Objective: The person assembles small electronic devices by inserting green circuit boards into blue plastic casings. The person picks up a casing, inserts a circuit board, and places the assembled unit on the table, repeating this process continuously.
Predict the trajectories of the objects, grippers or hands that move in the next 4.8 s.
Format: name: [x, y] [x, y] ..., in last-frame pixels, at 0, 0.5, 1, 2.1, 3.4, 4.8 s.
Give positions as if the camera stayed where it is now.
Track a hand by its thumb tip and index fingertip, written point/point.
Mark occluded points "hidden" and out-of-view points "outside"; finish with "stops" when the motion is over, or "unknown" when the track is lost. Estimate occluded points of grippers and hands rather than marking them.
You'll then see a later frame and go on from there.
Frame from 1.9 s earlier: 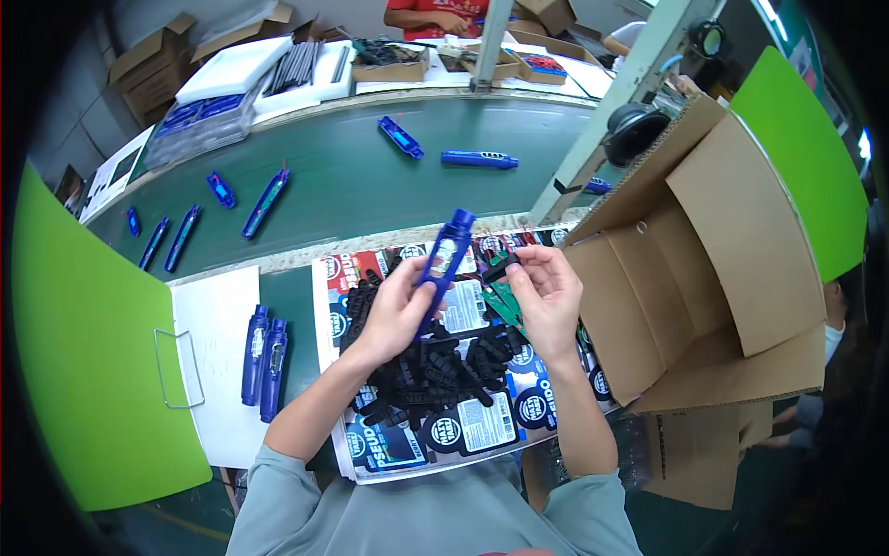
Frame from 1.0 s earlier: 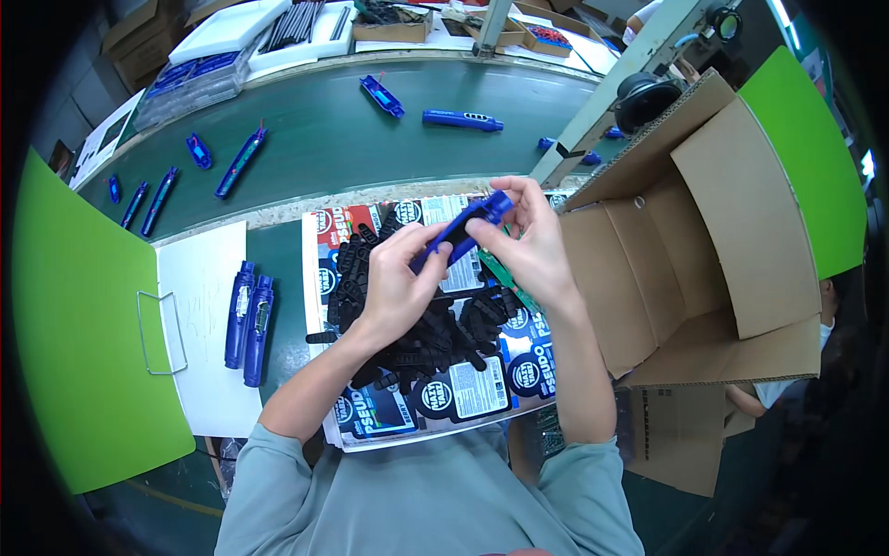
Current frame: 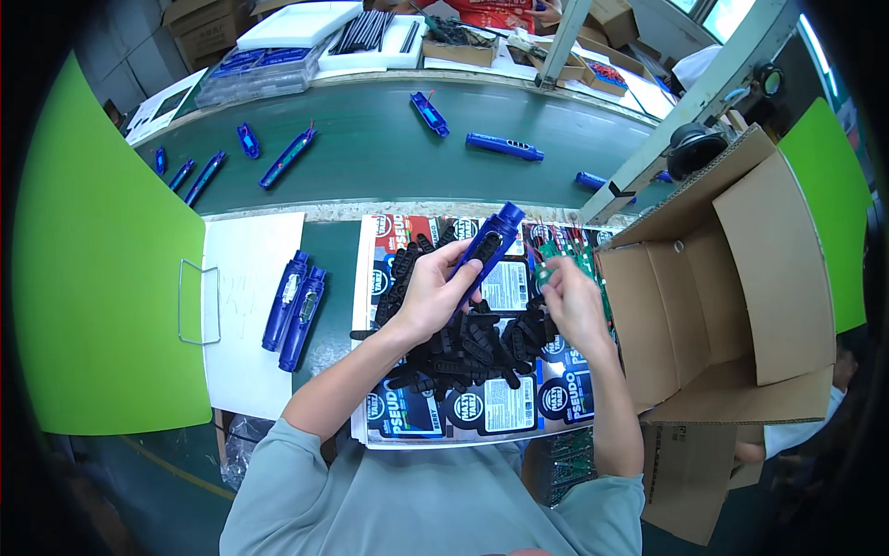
blue plastic casing: [485, 252] [496, 270] [499, 274] [476, 226] [252, 168] [252, 168]
blue plastic casing: [504, 146] [504, 146] [504, 146] [504, 146] [453, 139] [490, 240]
black button insert: [488, 246] [503, 251] [506, 252] hidden hidden hidden
black button insert: hidden hidden hidden hidden [518, 265] [485, 237]
green circuit board: [543, 274] [512, 292] [497, 292] [476, 228] [252, 168] [252, 168]
left hand: [482, 264]/[485, 245] [481, 258]/[500, 243] [484, 259]/[504, 243] [465, 248]/[472, 221] [441, 154]/[441, 135] [476, 250]/[480, 233]
right hand: [548, 286]/[550, 271] [550, 267]/[561, 238] [526, 270]/[528, 246] [508, 258]/[535, 227] [527, 261]/[529, 248] [588, 266]/[590, 258]

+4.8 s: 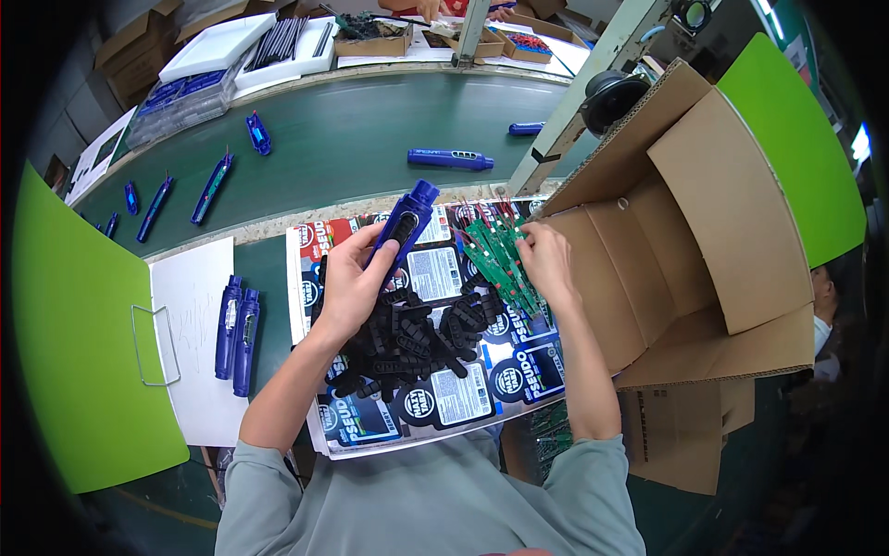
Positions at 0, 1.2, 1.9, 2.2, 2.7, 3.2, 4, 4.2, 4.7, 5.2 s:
blue plastic casing: [401, 231] [368, 264] [369, 281] [397, 265] [333, 164] [291, 159] [249, 169] stops
blue plastic casing: [450, 160] [450, 160] [450, 160] [450, 160] [450, 160] [450, 160] [407, 198] [427, 227] [447, 240] [408, 241]
black button insert: [403, 228] [421, 237] hidden hidden hidden hidden hidden hidden hidden hidden
black button insert: hidden hidden hidden hidden hidden hidden [444, 218] [431, 226] [444, 241] [409, 240]
green circuit board: hidden [319, 308] [369, 289] [399, 261] [334, 164] [292, 158] [249, 169] stops
left hand: [395, 243]/[398, 224] [396, 249]/[416, 230] [413, 261]/[426, 233] [424, 268]/[428, 232] [329, 181]/[334, 163] [282, 169]/[283, 155] [398, 208]/[410, 195] [413, 247]/[421, 225] [423, 253]/[421, 240] [398, 255]/[397, 237]
right hand: [524, 239]/[526, 231] [457, 249]/[460, 218] [444, 249]/[443, 222] [439, 237]/[466, 201] [431, 255]/[436, 237] [379, 277]/[383, 268] [461, 213]/[463, 200] [447, 219]/[448, 206] [455, 233]/[492, 198] [531, 237]/[533, 230]

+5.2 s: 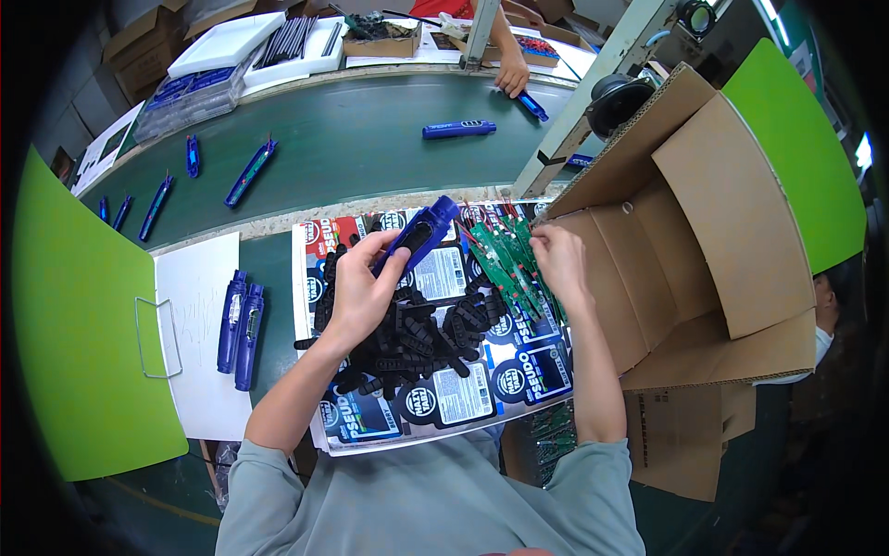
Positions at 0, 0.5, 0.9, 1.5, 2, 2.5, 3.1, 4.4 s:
blue plastic casing: [414, 239] [413, 246] [387, 251] [376, 256] [386, 253] [397, 257] [313, 160] [188, 197]
blue plastic casing: [458, 129] [458, 129] [458, 129] [458, 129] [458, 129] [458, 129] [458, 129] [410, 148]
green circuit board: hidden hidden [215, 312] [317, 286] [378, 259] [384, 259] [312, 160] [188, 197]
left hand: [404, 253]/[403, 235] [414, 259]/[415, 245] [414, 245]/[426, 229] [415, 252]/[424, 224] [424, 257]/[428, 225] [430, 265]/[433, 235] [311, 175]/[312, 161] [402, 180]/[415, 178]
right hand: [536, 238]/[538, 231] [533, 235]/[539, 229] [509, 231]/[520, 196] [452, 247]/[456, 220] [451, 239]/[457, 213] [448, 240]/[477, 203] [420, 273]/[414, 258] [477, 213]/[480, 205]

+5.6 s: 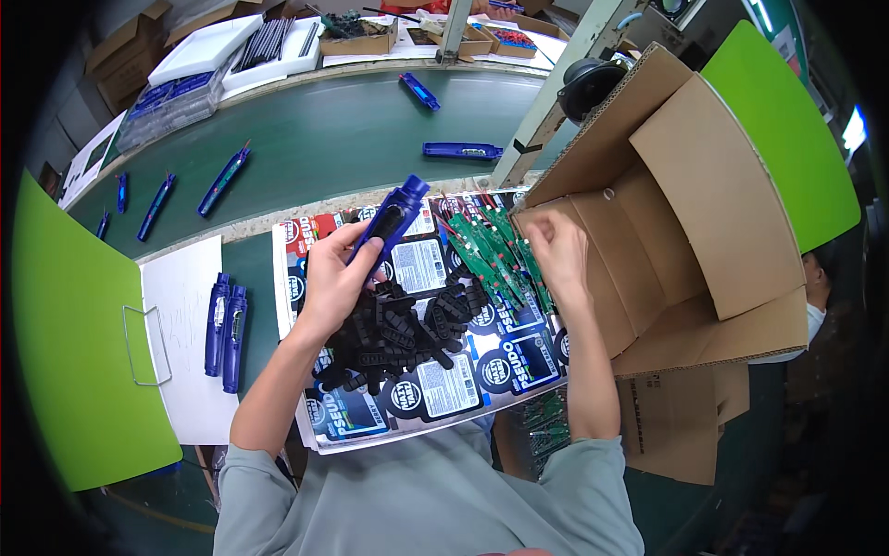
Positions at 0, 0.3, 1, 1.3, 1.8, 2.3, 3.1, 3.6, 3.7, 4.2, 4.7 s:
blue plastic casing: [388, 225] [396, 234] [349, 249] [333, 255] [357, 262] [378, 231] [279, 151] [248, 160] stops
blue plastic casing: [463, 150] [463, 150] [463, 150] [463, 150] [463, 150] [463, 150] [463, 150] [463, 150] [386, 147] [424, 171] [435, 214]
black button insert: hidden hidden hidden hidden hidden hidden [351, 264] [408, 247] [426, 246] [433, 194] [437, 222]
green circuit board: hidden hidden [341, 270] [323, 275] [363, 260] [380, 231] [281, 150] [248, 160] stops
left hand: [381, 241]/[385, 224] [387, 249]/[392, 236] [374, 240]/[396, 222] [370, 241]/[393, 221] [387, 246]/[409, 226] [395, 255]/[402, 227] [274, 164]/[272, 155] [381, 156]/[381, 141] [387, 164]/[387, 154] [411, 207]/[418, 190] [419, 231]/[415, 223]
right hand: [528, 227]/[534, 224] [517, 255]/[527, 247] [430, 229]/[433, 202] [412, 234]/[416, 214] [419, 233]/[426, 206] [407, 223]/[431, 192] [360, 270]/[356, 258] [410, 245]/[410, 229] [429, 243]/[435, 233] [450, 190]/[457, 179] [449, 214]/[487, 178]

